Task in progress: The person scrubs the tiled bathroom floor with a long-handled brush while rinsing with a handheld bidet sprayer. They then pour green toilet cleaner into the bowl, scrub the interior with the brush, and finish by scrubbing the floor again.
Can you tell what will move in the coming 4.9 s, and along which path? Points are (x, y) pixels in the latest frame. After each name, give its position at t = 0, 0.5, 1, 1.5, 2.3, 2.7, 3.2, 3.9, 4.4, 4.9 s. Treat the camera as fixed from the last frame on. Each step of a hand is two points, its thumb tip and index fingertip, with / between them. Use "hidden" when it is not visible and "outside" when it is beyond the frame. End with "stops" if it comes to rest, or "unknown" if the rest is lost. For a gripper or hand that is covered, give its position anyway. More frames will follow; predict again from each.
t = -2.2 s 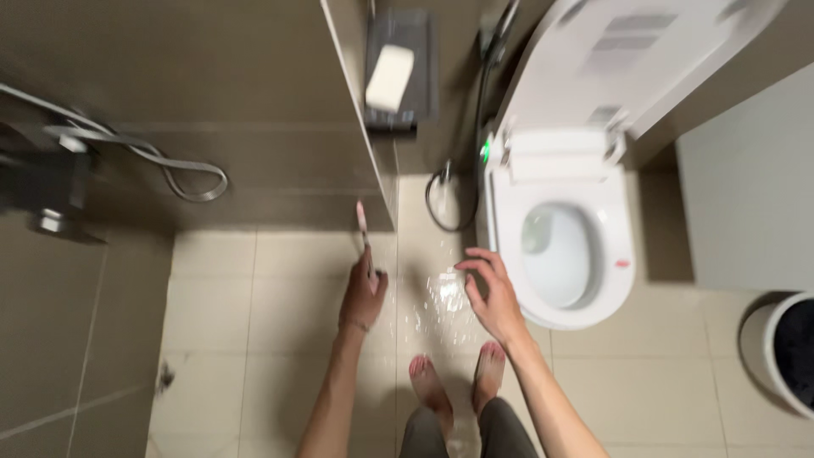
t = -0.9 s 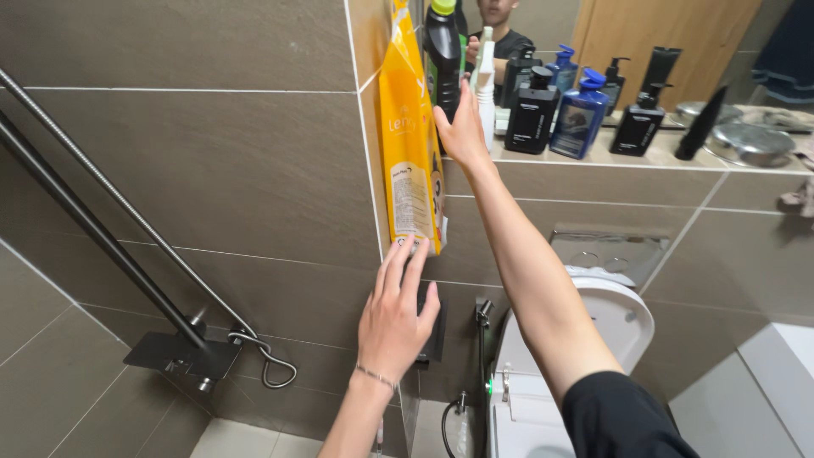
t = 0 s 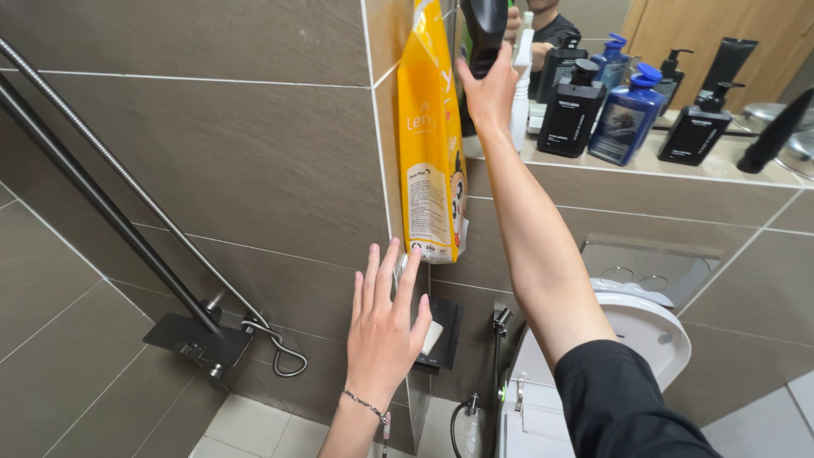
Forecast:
black toilet cleaner bottle with green label: (482, 45) (529, 106) outside outside outside outside outside outside outside outside
clear plastic bottle cap: hidden hidden (508, 365) outside outside outside hidden outside outside outside
left hand: (425, 298)/(415, 248) (456, 341)/(444, 277) outside/(488, 451) outside outside outside outside outside outside outside
right hand: (459, 60)/(492, 43) (527, 80)/(563, 60) outside outside outside outside unknown

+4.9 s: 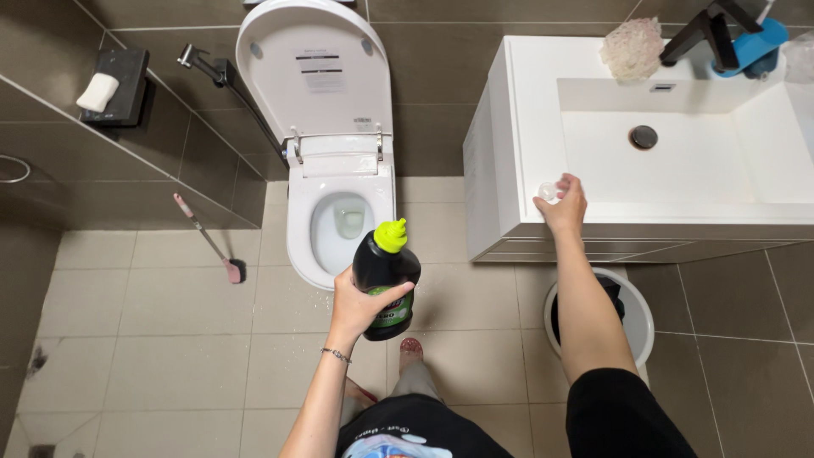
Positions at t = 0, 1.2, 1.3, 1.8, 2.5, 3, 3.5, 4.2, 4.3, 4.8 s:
black toilet cleaner bottle with green label: (385, 284) (436, 289) (426, 294) (347, 323) (342, 361) (377, 332) (397, 337) (390, 327) (389, 327) (400, 304)
clear plastic bottle cap: (549, 192) (543, 244) (543, 244) (543, 244) (543, 244) (543, 244) (543, 244) hidden hidden hidden
left hand: (408, 286)/(391, 259) (414, 330)/(388, 277) (404, 345)/(402, 308) (345, 374)/(329, 357) (336, 409)/(326, 391) (328, 367)/(311, 349) (287, 374)/(266, 353) (281, 381)/(259, 363) stops
right hand: (536, 199)/(566, 177) (427, 288)/(420, 267) (421, 288)/(408, 270) (345, 299)/(357, 287) (347, 338)/(339, 333) (366, 306)/(366, 316) (372, 329)/(385, 328) (366, 338)/(391, 317) (366, 339)/(388, 316) (379, 322)/(394, 297)

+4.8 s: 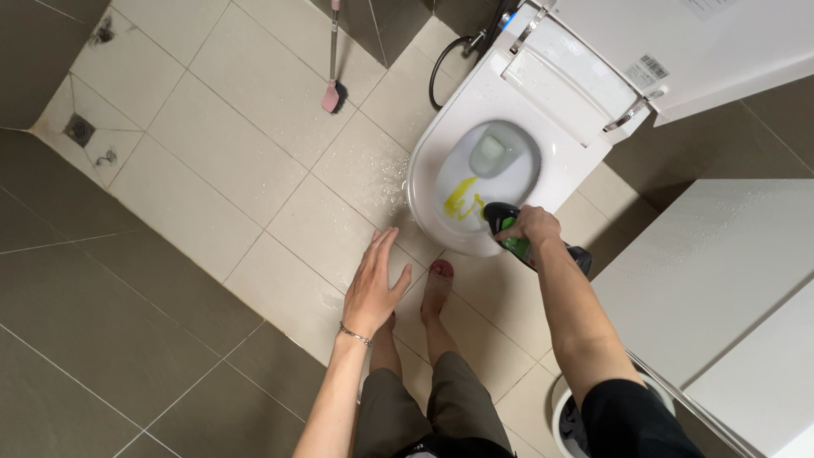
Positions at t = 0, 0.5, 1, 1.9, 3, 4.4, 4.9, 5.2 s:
black toilet cleaner bottle with green label: (528, 239) (493, 215) (497, 243) (449, 214) (493, 138) (504, 205) (522, 173) (527, 177)
left hand: (409, 267)/(393, 228) (412, 265)/(397, 226) (421, 259)/(410, 218) (429, 137)/(446, 74) (432, 120)/(448, 63) (435, 130)/(450, 78) (441, 173)/(441, 124) (444, 175)/(443, 126)
right hand: (496, 243)/(521, 225) (473, 203)/(496, 200) (483, 227)/(497, 223) (459, 193)/(466, 201) (539, 130)/(515, 122) (498, 175)/(510, 191) (508, 149)/(528, 162) (513, 153)/(531, 166)

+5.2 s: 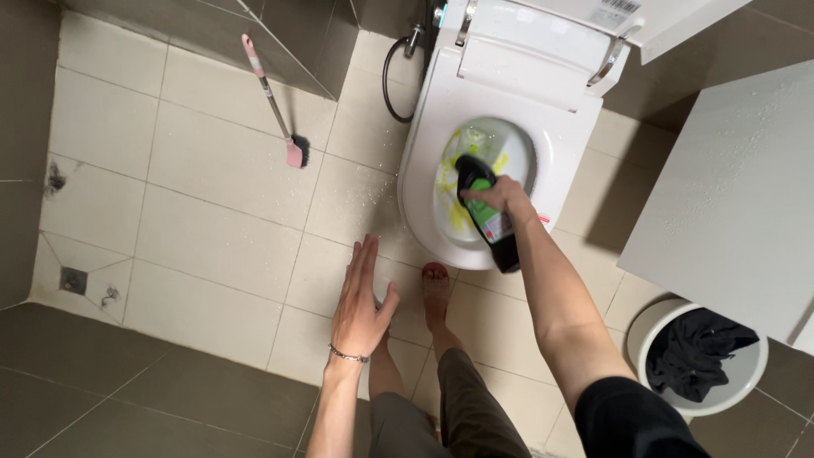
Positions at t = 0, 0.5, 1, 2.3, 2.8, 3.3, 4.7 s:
black toilet cleaner bottle with green label: (487, 211) (493, 217) (522, 232) (482, 221) (464, 151) (464, 140) (472, 193)
left hand: (391, 284)/(371, 239) (395, 282)/(374, 236) (396, 284)/(375, 238) (401, 269)/(387, 220) (395, 257)/(375, 209) (399, 255)/(381, 207) (402, 269)/(385, 224)
right hand: (463, 196)/(487, 196) (469, 205)/(491, 204) (489, 239)/(513, 221) (483, 191)/(471, 203) (482, 112)/(459, 126) (482, 101)/(462, 114) (498, 158)/(477, 166)

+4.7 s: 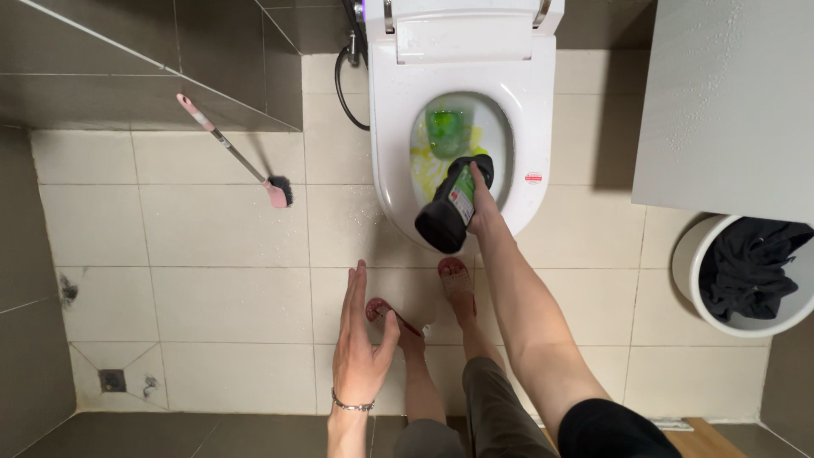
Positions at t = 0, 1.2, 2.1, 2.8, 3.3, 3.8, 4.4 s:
black toilet cleaner bottle with green label: (455, 204) (458, 226) (480, 265) (499, 283) (491, 395) (499, 350) (531, 303)
left hand: (390, 314)/(360, 270) (384, 325)/(351, 281) (335, 413)/(294, 367) outside outside/(425, 395) (509, 326)/(450, 288) (555, 340)/(542, 281)
right hand: (473, 162)/(454, 175) (487, 186)/(459, 197) (472, 251)/(488, 236) (474, 289)/(506, 259) (450, 403)/(499, 357) outside/(532, 360) outside

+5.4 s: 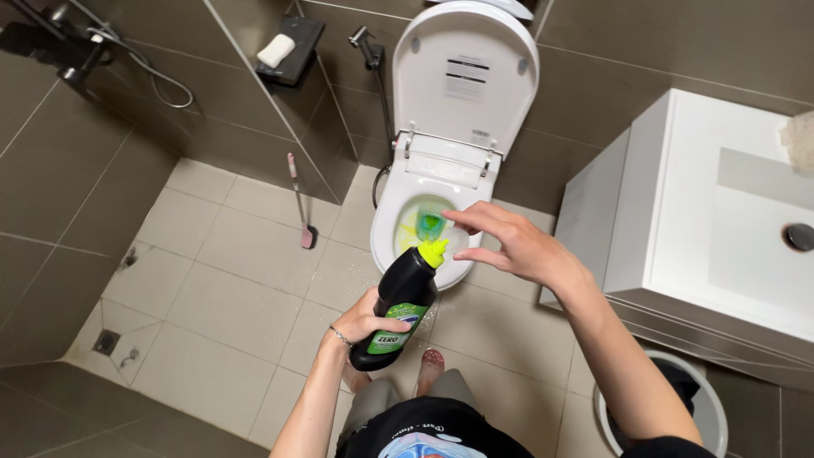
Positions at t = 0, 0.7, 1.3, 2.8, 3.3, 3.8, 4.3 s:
black toilet cleaner bottle with green label: (396, 310) (343, 319) (345, 303) (348, 301) (351, 282) (353, 250) (343, 33)
clear plastic bottle cap: (458, 237) (370, 249) (365, 233) (370, 228) (377, 198) (370, 170) outside
left hand: (407, 329)/(415, 295) (350, 325)/(365, 292) (352, 311)/(369, 274) (352, 316)/(375, 290) (356, 297)/(373, 260) (350, 257)/(352, 228) (265, 32)/outside
right hand: (458, 259)/(444, 217) (386, 261)/(369, 237) (361, 227)/(362, 219) (362, 227)/(383, 222) (371, 250)/(359, 209) (352, 253)/(356, 219) (324, 19)/outside

